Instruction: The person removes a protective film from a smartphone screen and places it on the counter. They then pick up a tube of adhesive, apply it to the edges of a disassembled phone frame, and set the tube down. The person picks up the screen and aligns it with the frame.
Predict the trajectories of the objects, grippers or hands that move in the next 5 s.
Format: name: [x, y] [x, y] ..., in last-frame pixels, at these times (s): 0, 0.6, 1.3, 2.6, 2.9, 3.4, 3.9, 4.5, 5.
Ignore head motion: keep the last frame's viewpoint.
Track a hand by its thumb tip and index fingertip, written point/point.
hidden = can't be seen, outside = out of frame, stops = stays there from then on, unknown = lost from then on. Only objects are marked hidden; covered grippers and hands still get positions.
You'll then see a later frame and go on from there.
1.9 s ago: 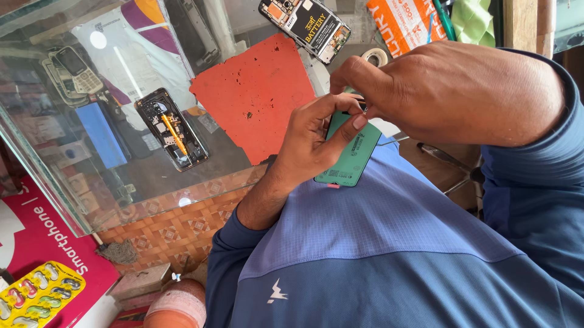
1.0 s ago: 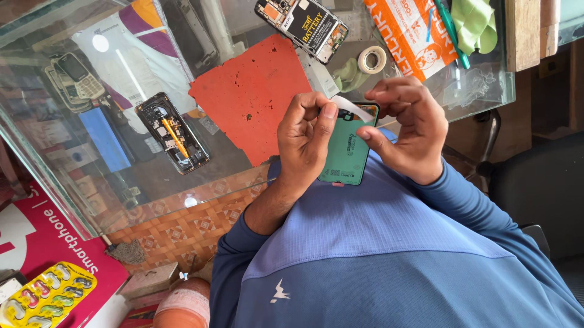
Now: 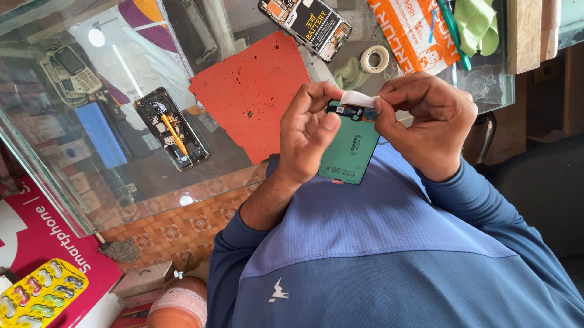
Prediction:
left hand: [333, 117]/[339, 93] [342, 105]/[345, 97] [340, 103]/[344, 98] [340, 103]/[343, 97] [329, 102]/[342, 95] [343, 109]/[344, 103] [340, 107]/[341, 100] [333, 112]/[339, 98] [334, 104]/[335, 101]
right hand: [376, 103]/[386, 95] [387, 108]/[386, 102] [385, 109]/[385, 102] [384, 109]/[383, 102] [380, 111]/[384, 104] [386, 113]/[379, 98] [388, 111]/[381, 94] [378, 107]/[378, 101] [376, 106]/[377, 99]

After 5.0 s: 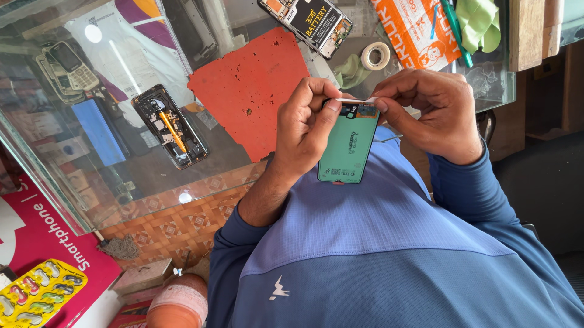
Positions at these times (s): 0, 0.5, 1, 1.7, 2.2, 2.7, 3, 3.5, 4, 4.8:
green-backed phone screen: [349, 142] [349, 141] [348, 141] [347, 141] [346, 142] [346, 145] [346, 145] [348, 145] [357, 131] [352, 142]
white tape strip: [355, 100] [354, 99] [364, 103] [356, 108] [354, 108] [358, 112] [357, 113] [358, 114] [368, 125] [357, 129]
left hand: [336, 101]/[338, 98] [333, 102]/[336, 92] [343, 106]/[345, 102] [335, 112]/[342, 109] [337, 110]/[342, 91] [348, 109]/[348, 102] [347, 112]/[348, 105] [340, 119]/[345, 103] [346, 134]/[352, 121] [341, 137]/[345, 121]
right hand: [379, 103]/[380, 96] [378, 101]/[382, 94] [380, 110]/[384, 93] [371, 115]/[369, 107] [370, 115]/[369, 109] [369, 117]/[366, 112] [370, 119]/[364, 114] [372, 141]/[368, 124] [363, 133]/[380, 119] [386, 121]/[377, 120]

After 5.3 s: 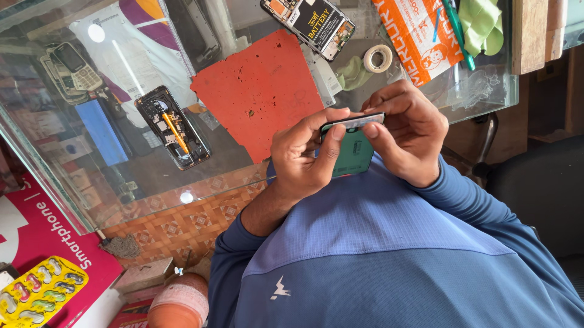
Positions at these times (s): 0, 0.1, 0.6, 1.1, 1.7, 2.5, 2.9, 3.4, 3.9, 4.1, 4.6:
green-backed phone screen: [351, 146] [353, 146] [355, 145] [354, 145] [358, 149] [356, 150] [351, 143] [422, 54] [429, 15] [424, 14] [429, 19]
white tape strip: [358, 122] [359, 118] [363, 117] [359, 119] [366, 125] [358, 127] [352, 111] hidden hidden hidden hidden
red work mat: [261, 94] [261, 94] [261, 94] [261, 94] [261, 94] [261, 94] [261, 94] [261, 94] [267, 99] [265, 100] [277, 96]
left hand: [341, 130]/[345, 112] [342, 129]/[346, 106] [349, 134]/[348, 104] [346, 128]/[345, 108] [354, 136]/[351, 107] [348, 139]/[342, 110] [335, 115]/[343, 101] [280, 89]/[265, 62] [278, 76]/[234, 52] [272, 78]/[230, 53] [282, 66]/[251, 51]
right hand: [370, 122]/[374, 114] [366, 121]/[375, 114] [356, 122]/[379, 110] [385, 117]/[374, 115] [366, 127]/[378, 113] [377, 120]/[378, 114] [365, 112]/[369, 105] [465, 66]/[496, 31] [426, 56]/[456, 27] [427, 58]/[444, 38] [402, 100]/[403, 79]

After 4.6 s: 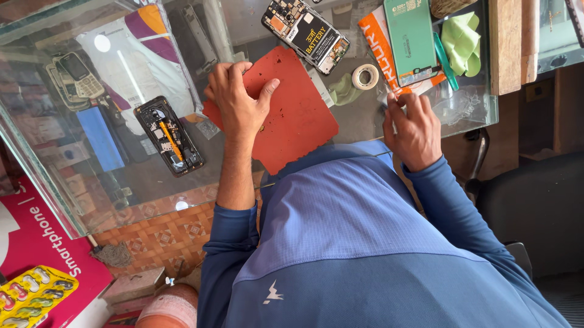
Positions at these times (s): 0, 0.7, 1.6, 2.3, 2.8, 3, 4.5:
roll of white tape: [365, 77] [377, 75] [275, 195] [362, 107] stops
left hand: [279, 81]/[250, 67] [371, 102]/[379, 74] [266, 193]/[274, 200] [344, 122]/[339, 103] [289, 187]/[286, 174] [292, 185]/[289, 190] [413, 203]/[402, 198]
right hand: [389, 113]/[389, 94] [443, 124]/[463, 100] [441, 139]/[436, 131] [432, 97]/[431, 90] [545, 30]/[540, 32] [549, 35]/[550, 29] unknown

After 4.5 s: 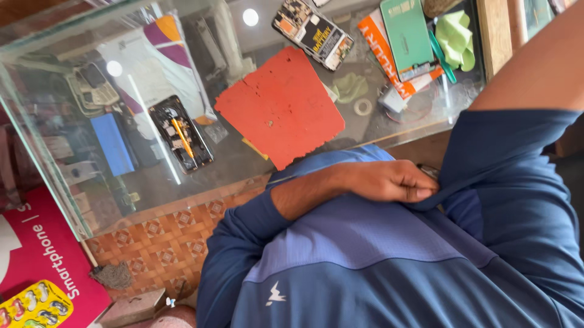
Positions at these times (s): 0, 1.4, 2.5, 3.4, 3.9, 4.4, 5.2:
red work mat: [281, 107] [322, 92] [326, 66] [318, 90] stops
open phone frame with labelled battery: [313, 33] [371, 14] [328, 63] [311, 60] [303, 79] stops
yellow packet: [255, 149] [255, 149] [255, 149] [255, 149] [255, 149] [280, 140] [267, 140]
left hand: [422, 192]/[410, 188] [300, 113]/[266, 86] [341, 111]/[317, 73] [319, 99]/[304, 77] [292, 185]/[287, 185] [281, 154]/[265, 144] [258, 154]/[255, 147]

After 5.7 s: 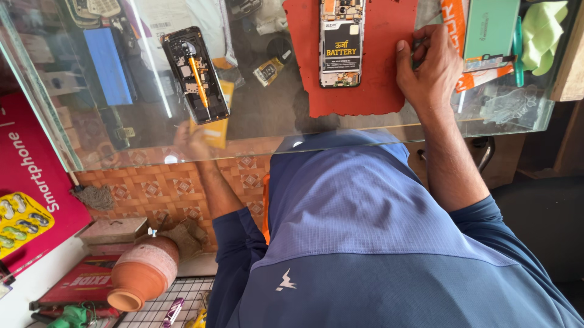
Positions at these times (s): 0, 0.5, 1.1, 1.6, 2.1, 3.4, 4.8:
yellow packet: [213, 118] [117, 89] [134, 86] stops
yellow adhesive tube: [269, 70] [269, 70] [274, 70] [254, 184] [317, 161] [354, 121] [388, 81]
left hand: [200, 123]/[192, 112] [120, 109]/[110, 106] [279, 78]/[257, 64] [245, 174]/[242, 163] [297, 135]/[292, 119] [352, 80]/[354, 82] [355, 100]/[357, 83]
right hand: [406, 46]/[420, 41] [410, 45]/[422, 41] [413, 46]/[426, 41] [391, 30]/outside [379, 43]/[389, 10] [359, 81]/[368, 87] [386, 83]/[378, 76]

